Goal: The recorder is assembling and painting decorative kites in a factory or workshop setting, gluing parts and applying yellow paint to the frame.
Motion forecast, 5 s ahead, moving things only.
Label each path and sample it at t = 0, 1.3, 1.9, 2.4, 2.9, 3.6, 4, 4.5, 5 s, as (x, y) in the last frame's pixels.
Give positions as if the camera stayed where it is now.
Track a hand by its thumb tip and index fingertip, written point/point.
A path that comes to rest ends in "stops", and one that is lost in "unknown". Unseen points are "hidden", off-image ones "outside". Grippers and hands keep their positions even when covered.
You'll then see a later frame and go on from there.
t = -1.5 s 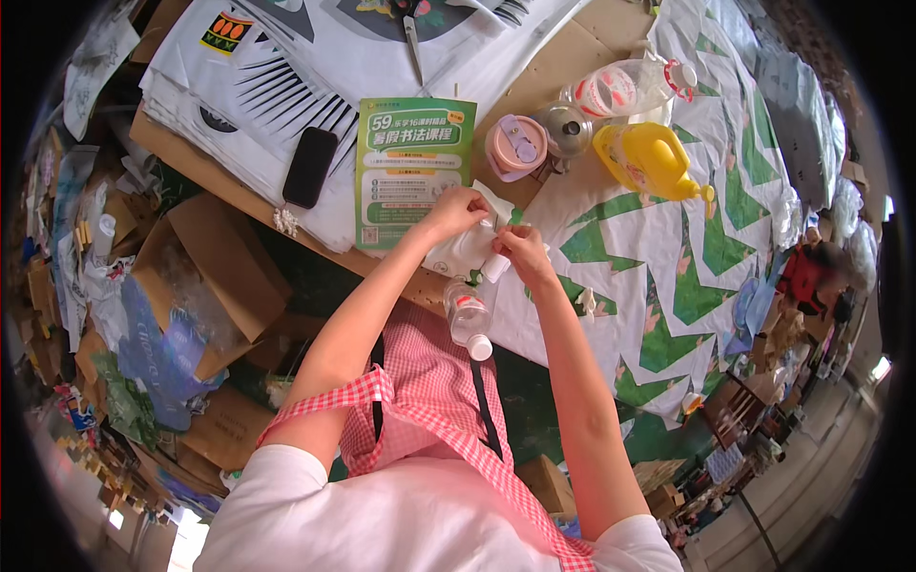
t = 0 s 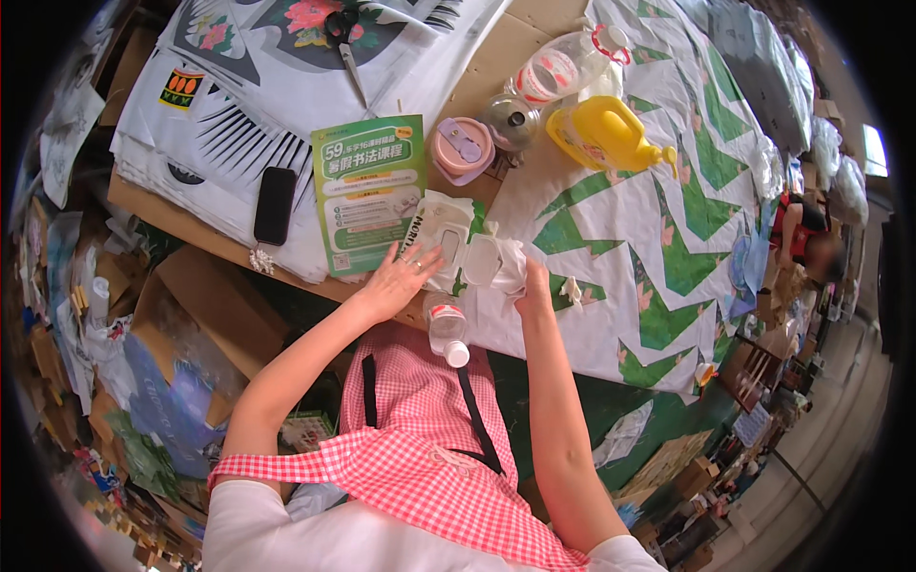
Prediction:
white wet wipe: (511, 269) (560, 342) (637, 502) (676, 414) (685, 388) stops
left hand: (418, 278)/(442, 258) (373, 366)/(372, 347) (618, 474)/(616, 469) (666, 393)/(661, 389) (672, 372)/(668, 372) (633, 442)/(633, 445) (666, 425)/(664, 432) (684, 421)/(681, 422) (708, 387)/(704, 387)
right hand: (521, 243)/(505, 248) (566, 326)/(558, 316) (624, 478)/(624, 473) (636, 472)/(634, 469) (570, 500)/(569, 501) (687, 450)/(686, 453) (689, 437)/(687, 441) (723, 397)/(721, 395) (746, 337)/(744, 340)

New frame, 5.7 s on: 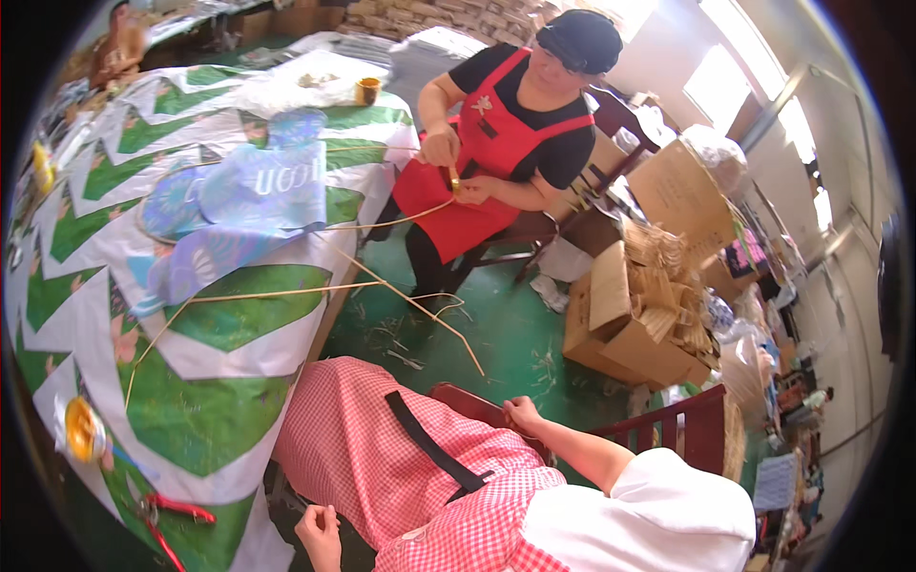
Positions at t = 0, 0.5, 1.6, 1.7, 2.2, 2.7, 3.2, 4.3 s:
blue and purple kite with bamboo frame: (243, 203) (243, 203) (243, 203) (243, 203) (243, 203) (243, 203) (239, 215) (239, 222)
left hand: (327, 504)/(329, 517) (332, 537)/(345, 555) (299, 427)/(292, 413) (290, 418)/(284, 404) (301, 342)/(297, 325) (280, 292)/(274, 267) (261, 272)/(251, 246) (280, 305)/(275, 283)
right hand: (504, 400)/(504, 412) (465, 386)/(471, 397) (475, 311)/(467, 311) (480, 300)/(472, 300) (477, 306)/(472, 308) (459, 263)/(453, 264) (241, 214)/(246, 199) (206, 219)/(206, 215)

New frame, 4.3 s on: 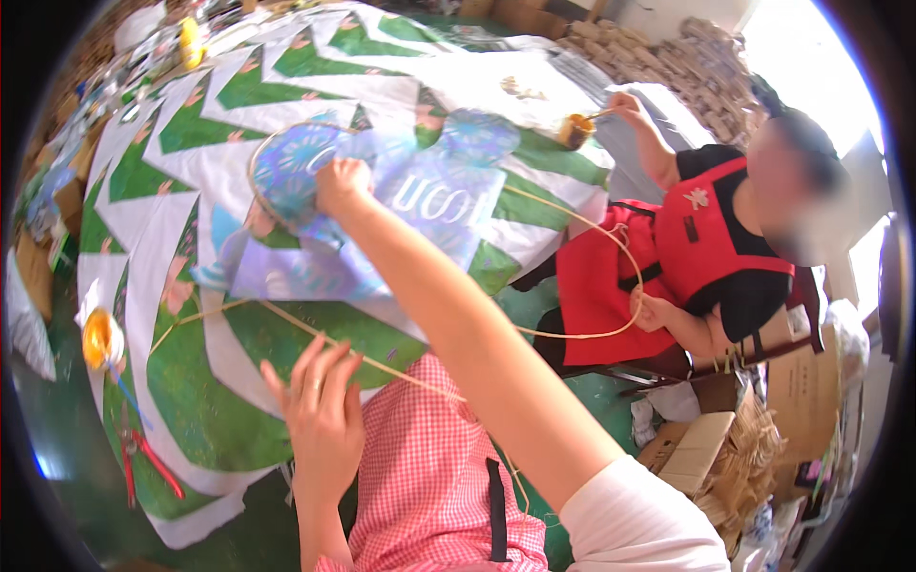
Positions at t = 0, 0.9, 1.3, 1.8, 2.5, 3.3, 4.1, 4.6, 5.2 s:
blue and purple kite with bamboo frame: (375, 207) (385, 197) (368, 216) (427, 223) (451, 237) (423, 234) (454, 233) (460, 224) (439, 213)
left hand: (348, 386)/(355, 359) (364, 431)/(368, 412) (358, 425)/(362, 401) (521, 262)/(519, 189) (614, 263)/(619, 237) (427, 270)/(428, 238) (563, 331)/(566, 323) (559, 332)/(559, 331) unknown
right hand: (332, 193)/(335, 187) (343, 179)/(344, 173) (382, 130)/(388, 131) (588, 177)/(580, 183) (648, 234)/(624, 250) (629, 304)/(624, 319) (628, 313)/(623, 331) (632, 312)/(630, 321) (628, 318)/(622, 328)

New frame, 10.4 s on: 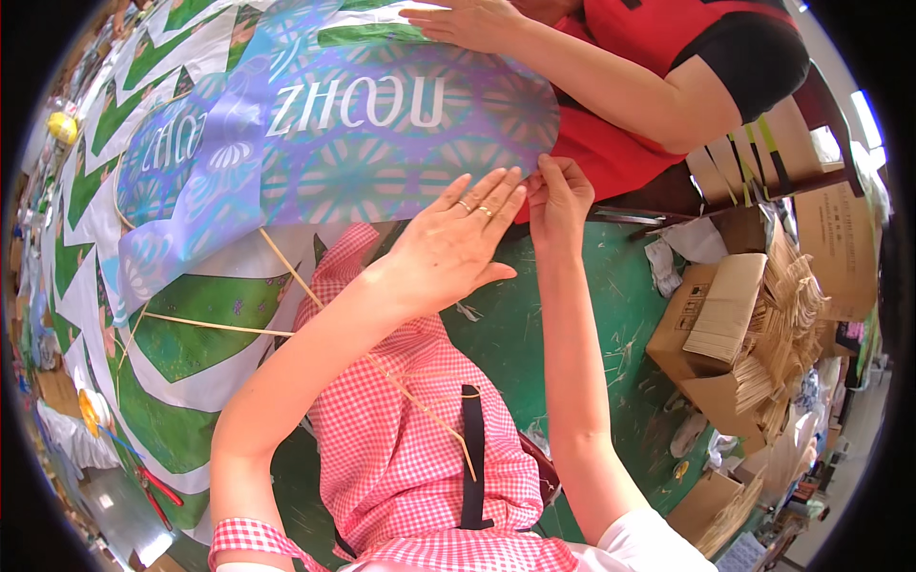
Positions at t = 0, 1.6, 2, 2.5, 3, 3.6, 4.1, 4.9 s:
blue and purple kite with bamboo frame: (243, 129) (248, 126) (247, 125) (243, 126) (240, 131) (239, 130) (242, 129) (211, 171)
left hand: (507, 266)/(519, 185) (499, 182)/(495, 187) (501, 184)/(490, 181) (503, 187)/(493, 184) (500, 190)/(489, 187) (501, 190)/(487, 184) (508, 189)/(498, 189) (122, 287)/(117, 276)
right hand: (546, 155)/(546, 165) (536, 169)/(537, 179) (529, 167)/(526, 178) (554, 124)/(549, 132) (536, 91)/(536, 98) (526, 76)/(525, 82) (570, 90)/(536, 103) (298, 292)/(297, 290)

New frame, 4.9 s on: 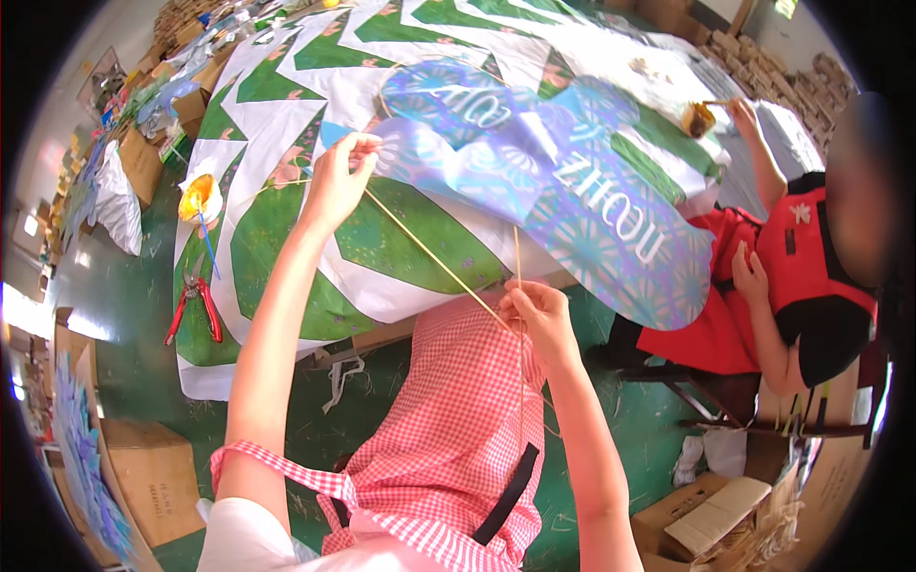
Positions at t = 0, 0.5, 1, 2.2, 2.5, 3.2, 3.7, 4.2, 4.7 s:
blue and purple kite with bamboo frame: (530, 164) (513, 141) (516, 131) (418, 6) outside outside (316, 37) (428, 118) (457, 167)
left hand: (374, 155)/(376, 144) (350, 125)/(343, 134) (309, 107)/(302, 125) (166, 298)/(161, 270) (104, 338)/(83, 309) (177, 128)/(176, 100) (232, 355)/(244, 335) (351, 328)/(357, 325) (402, 323)/(406, 323)
right hand: (516, 288)/(506, 286) (531, 292)/(524, 289) (515, 303)/(503, 300) (627, 262)/(610, 252) (778, 117)/(763, 90) unknown

